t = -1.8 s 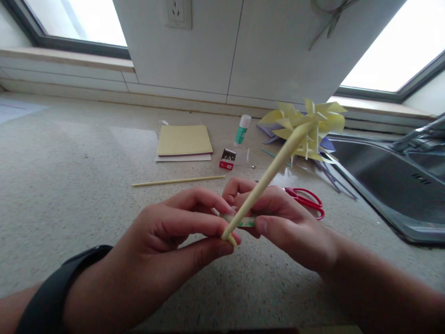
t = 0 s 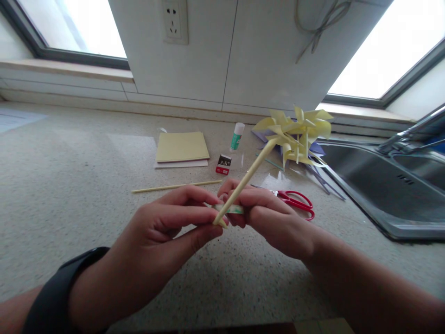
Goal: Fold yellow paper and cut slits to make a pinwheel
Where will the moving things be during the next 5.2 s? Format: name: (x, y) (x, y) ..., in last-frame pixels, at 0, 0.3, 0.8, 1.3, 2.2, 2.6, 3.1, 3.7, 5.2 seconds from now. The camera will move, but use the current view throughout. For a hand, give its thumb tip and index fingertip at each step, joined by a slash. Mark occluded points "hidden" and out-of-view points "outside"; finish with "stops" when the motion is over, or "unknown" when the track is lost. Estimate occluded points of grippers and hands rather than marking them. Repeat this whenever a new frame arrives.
yellow paper sheet: (220, 217) (222, 216) (221, 214) (226, 221) (223, 217) (215, 204) (216, 206) (213, 203) (198, 189)
small clear tape roll: (232, 210) (232, 213) (231, 207) (230, 214) (231, 210) (226, 200) (219, 198) (221, 195) (229, 180)
left hand: (221, 228)/(237, 226) (222, 228)/(239, 229) (222, 224)/(237, 226) (221, 230)/(242, 231) (219, 228)/(237, 230) (215, 217)/(228, 211) (209, 216)/(227, 208) (208, 214)/(223, 205) (208, 198)/(211, 194)
right hand: (243, 220)/(243, 231) (237, 218)/(245, 234) (245, 220)/(238, 229) (239, 222)/(239, 235) (239, 220)/(238, 231) (228, 192)/(236, 200) (225, 197)/(232, 201) (229, 196)/(240, 189) (235, 189)/(232, 186)

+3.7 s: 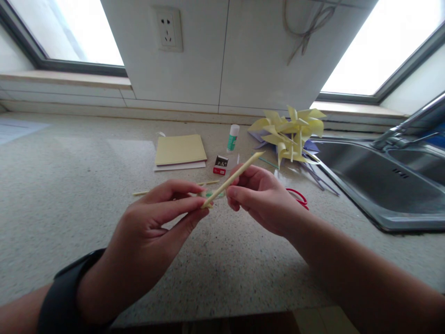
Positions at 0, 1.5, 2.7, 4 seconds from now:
yellow paper sheet: (208, 201) (194, 188) (202, 197) (204, 197)
small clear tape roll: (216, 194) (223, 180) (213, 203) (215, 204)
left hand: (204, 211)/(217, 202) (203, 197)/(206, 193) (210, 208)/(215, 199) (210, 203)/(217, 194)
right hand: (223, 194)/(233, 187) (229, 188)/(225, 185) (216, 212)/(211, 206) (217, 214)/(210, 211)

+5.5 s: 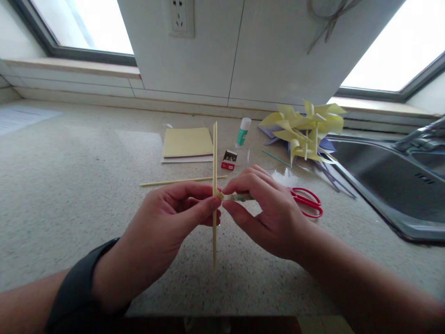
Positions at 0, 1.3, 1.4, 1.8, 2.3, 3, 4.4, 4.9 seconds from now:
small clear tape roll: (237, 197) (245, 194) (244, 194) (246, 194) (246, 194) (250, 193) stops
left hand: (225, 198)/(226, 193) (233, 213)/(239, 196) (232, 217)/(239, 197) (232, 215)/(238, 192) (232, 214)/(225, 207) (232, 210)/(226, 201) (224, 207)/(206, 207) (226, 203)/(229, 195)
right hand: (226, 204)/(226, 199) (219, 204)/(223, 200) (219, 204)/(224, 201) (222, 201)/(228, 201) (224, 203)/(227, 204) (227, 202)/(228, 202) (228, 195)/(230, 198) (226, 197)/(226, 200)

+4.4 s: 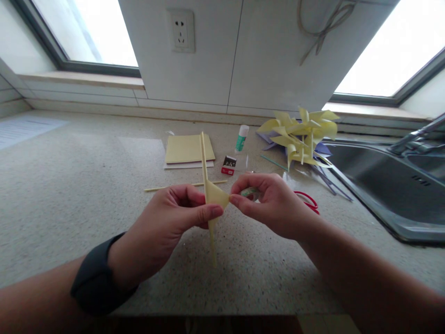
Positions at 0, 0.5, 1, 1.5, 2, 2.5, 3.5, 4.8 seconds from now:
small clear tape roll: (249, 194) (246, 195) (245, 195) (245, 193) (242, 195) (243, 195) (239, 195) (245, 189)
left hand: (224, 210)/(207, 210) (225, 206)/(228, 199) (230, 208)/(233, 192) (225, 202)/(223, 190) (227, 211)/(219, 194) (225, 207)/(215, 196) (229, 213)/(235, 190) (225, 198)/(219, 187)
right hand: (228, 199)/(230, 202) (226, 201)/(226, 204) (222, 198)/(223, 201) (220, 200)/(224, 202) (218, 200)/(222, 204) (218, 199)/(223, 204) (218, 202)/(218, 202) (221, 191)/(225, 196)

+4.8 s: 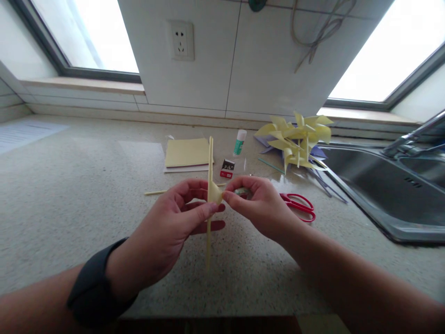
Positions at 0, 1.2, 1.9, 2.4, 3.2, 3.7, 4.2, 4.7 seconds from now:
yellow paper sheet: (213, 195) (213, 183) (209, 181) (207, 178) (209, 170) (231, 199) (216, 239) (209, 261)
small clear tape roll: (243, 192) (253, 183) (256, 180) (257, 177) hidden hidden (224, 192) (224, 194)
left hand: (223, 201)/(218, 190) (219, 192)/(213, 187) (213, 191)/(204, 187) (210, 187)/(202, 185) (204, 178)/(203, 173) (201, 213)/(209, 213) (207, 274)/(219, 268) (190, 318)/(214, 296)
right hand: (220, 194)/(223, 199) (231, 183)/(234, 188) (234, 179)/(238, 185) (237, 177)/(241, 183) (244, 169)/(246, 171) (229, 187)/(221, 181) (229, 198)/(225, 197) (232, 199)/(223, 200)

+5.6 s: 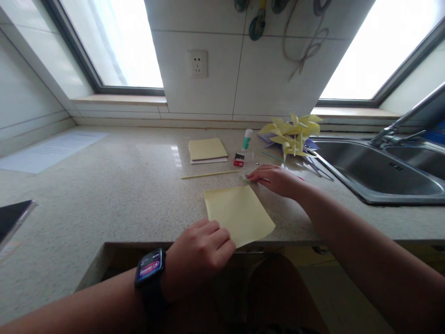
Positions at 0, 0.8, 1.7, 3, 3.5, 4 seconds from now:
yellow paper sheet: (236, 215) (238, 213) (240, 210) (241, 209) (245, 208) (250, 204)
small clear tape roll: (245, 177) (247, 177) (249, 176) (250, 176) (251, 174) (257, 176)
left hand: (230, 247)/(228, 252) (228, 243)/(226, 248) (228, 243)/(223, 245) (223, 247)/(228, 244) (236, 247)/(243, 237) (249, 249)/(260, 236)
right hand: (255, 178)/(247, 182) (257, 178)/(249, 180) (259, 177)/(252, 178) (259, 178)/(252, 179) (262, 178)/(253, 179) (276, 205)/(263, 201)

